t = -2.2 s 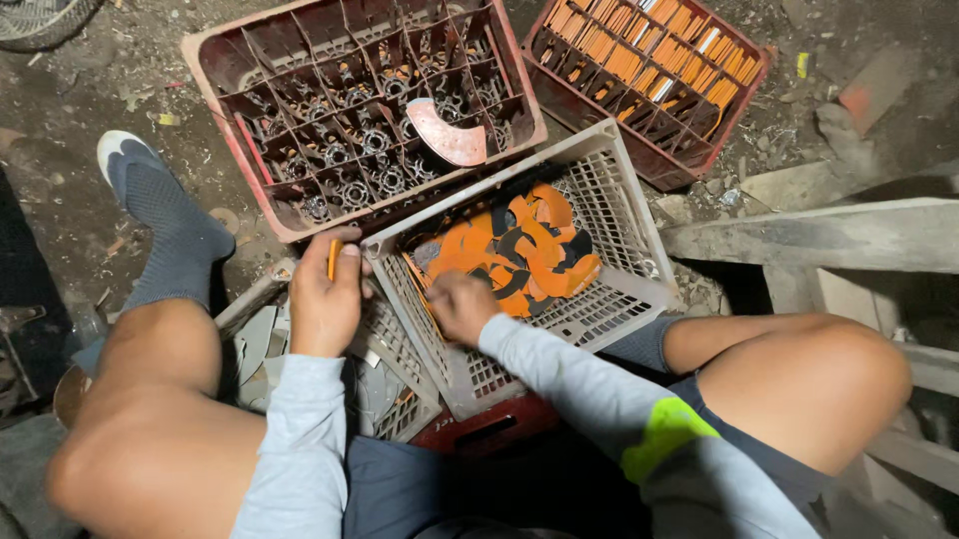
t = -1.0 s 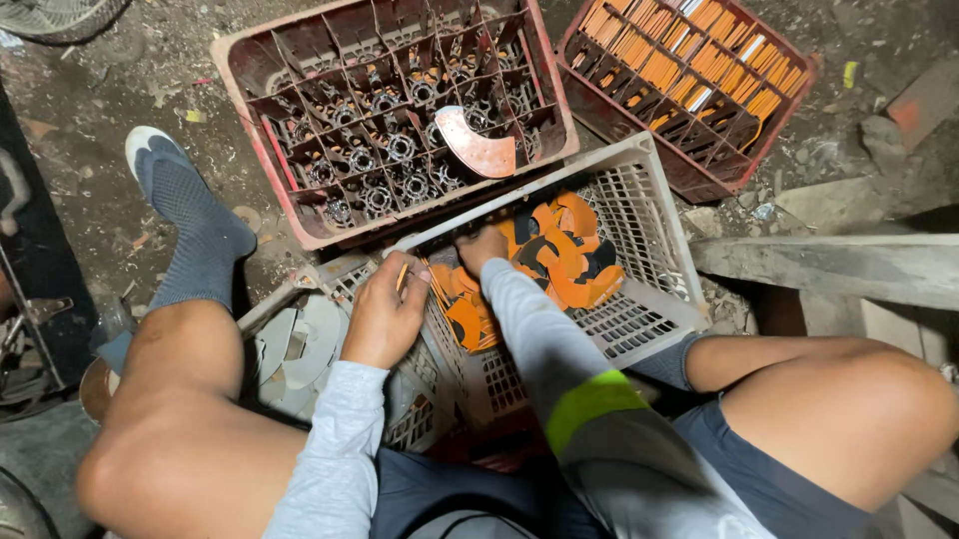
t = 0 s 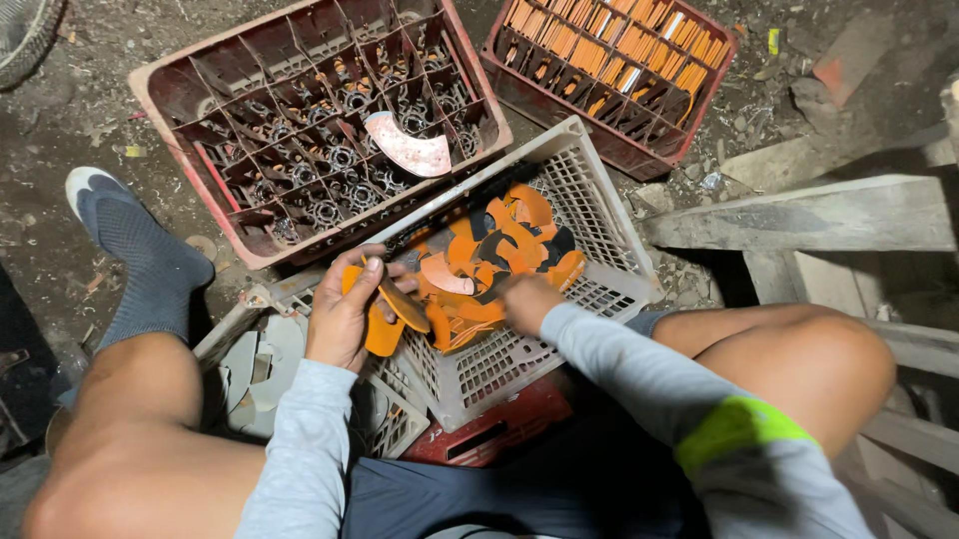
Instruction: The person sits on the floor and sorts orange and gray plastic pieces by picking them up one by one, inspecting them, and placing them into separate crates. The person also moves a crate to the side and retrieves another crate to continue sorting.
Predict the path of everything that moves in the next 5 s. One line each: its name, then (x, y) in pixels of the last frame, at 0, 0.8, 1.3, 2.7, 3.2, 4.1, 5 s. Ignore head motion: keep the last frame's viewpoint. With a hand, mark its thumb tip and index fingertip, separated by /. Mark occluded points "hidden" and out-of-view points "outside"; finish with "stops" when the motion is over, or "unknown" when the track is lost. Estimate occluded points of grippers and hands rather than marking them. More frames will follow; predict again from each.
flat orange plastic piece: (372, 317) (386, 320) (400, 342) (378, 341) (351, 330) (351, 329) (355, 294)
curved orange and gray pieces: (402, 305) (409, 320) (426, 345) (409, 302) (380, 155) (351, 155) (365, 178)
left hand: (375, 264)/(383, 252) (405, 274)/(414, 265) (427, 295)/(435, 283) (370, 286)/(375, 254) (357, 279)/(366, 261) (364, 281)/(374, 269) (386, 281)/(394, 291)
right hand: (510, 310)/(506, 298) (499, 246)/(485, 234) (482, 355)/(441, 346) (438, 343)/(443, 314) (415, 195)/(404, 146) (398, 207)/(370, 154) (541, 203)/(559, 201)

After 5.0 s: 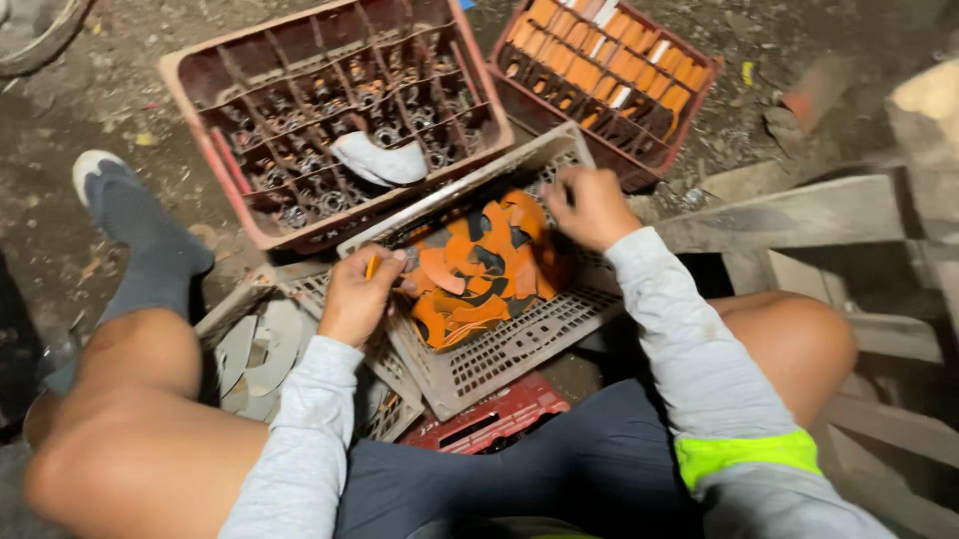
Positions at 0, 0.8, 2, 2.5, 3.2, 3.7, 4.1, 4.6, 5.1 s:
flat orange plastic piece: (370, 268) (386, 273) (393, 312) (387, 323) (411, 341) (347, 320) (366, 313) (362, 287) (432, 341)
bunch of curved orange pieces: hidden hidden (405, 284) (414, 294) (437, 312) (373, 290) (397, 302) (394, 311) (449, 302)
left hand: (400, 257)/(406, 268) (414, 265)/(417, 266) (384, 245)/(398, 238) (390, 252)/(405, 241) (412, 275)/(428, 259) (345, 253)/(355, 239) (385, 254)/(394, 240) (388, 271)/(396, 261) (433, 272)/(450, 255)
right hand: (545, 195)/(560, 195) (500, 231)/(512, 215) (467, 293)/(468, 267) (453, 328)/(471, 307) (452, 333)/(463, 315) (528, 298)/(532, 287) (441, 278)/(434, 251) (462, 283)/(451, 273) (473, 383)/(463, 355)

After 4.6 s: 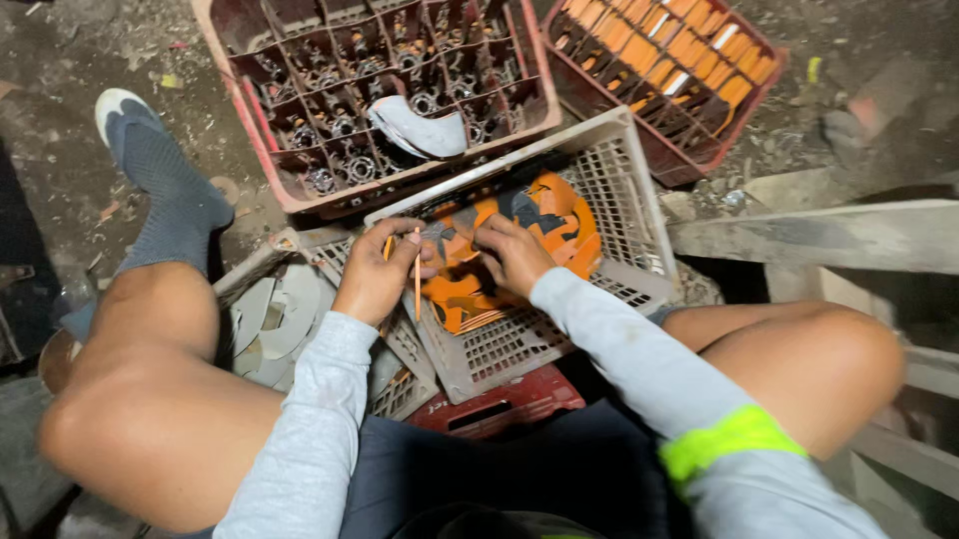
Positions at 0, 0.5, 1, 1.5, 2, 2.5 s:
flat orange plastic piece: (388, 250) (455, 313) (456, 305) (419, 290) (419, 289) (410, 290)
bunch of curved orange pieces: (418, 279) (479, 276) (488, 256) (455, 263) (457, 278) (454, 283)
left hand: (416, 237)/(424, 227) (464, 243)/(483, 227) (478, 246)/(482, 219) (454, 239)/(449, 213) (455, 237)/(448, 228) (448, 244)/(446, 233)
right hand: (487, 258)/(477, 246) (497, 361)/(491, 332) (495, 291)/(512, 277) (518, 254)/(522, 248) (522, 279)/(522, 267) (514, 278)/(517, 260)

